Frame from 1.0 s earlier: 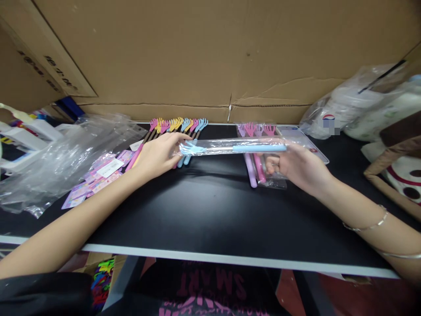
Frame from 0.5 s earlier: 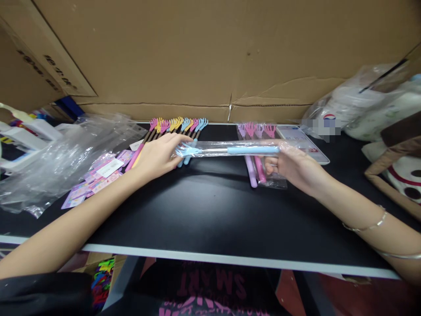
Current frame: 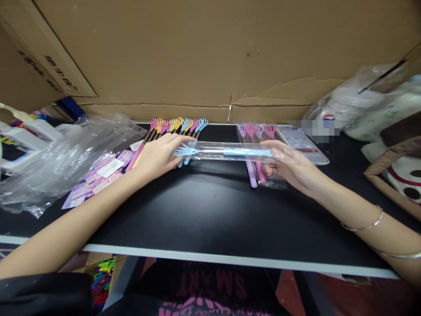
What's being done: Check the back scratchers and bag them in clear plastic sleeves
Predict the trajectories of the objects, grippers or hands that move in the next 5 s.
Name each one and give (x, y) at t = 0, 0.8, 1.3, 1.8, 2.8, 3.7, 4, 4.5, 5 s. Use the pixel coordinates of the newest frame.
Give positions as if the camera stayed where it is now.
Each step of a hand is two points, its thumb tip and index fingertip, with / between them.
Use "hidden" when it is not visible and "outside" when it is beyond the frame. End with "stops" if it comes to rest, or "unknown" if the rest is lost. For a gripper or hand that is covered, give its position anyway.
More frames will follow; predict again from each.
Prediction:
light blue back scratcher: (224, 152) (226, 153) (231, 152) (235, 154) (236, 169) (231, 172) (228, 173) stops
clear plastic sleeve: (220, 150) (221, 151) (225, 149) (229, 155) (235, 180) (231, 184) stops
left hand: (181, 154)/(192, 141) (184, 153)/(194, 141) (194, 162)/(194, 153) (203, 172)/(207, 164) (233, 175)/(234, 175) (227, 138)/(231, 131) (225, 135)/(230, 130) (226, 135)/(230, 131) (226, 136)/(231, 134)
right hand: (270, 150)/(260, 146) (268, 150)/(260, 144) (278, 140)/(268, 140) (278, 138)/(273, 143) (243, 130)/(247, 135) (233, 135)/(231, 129) (234, 134)/(230, 130) (236, 133)/(232, 130) (234, 136)/(234, 133)

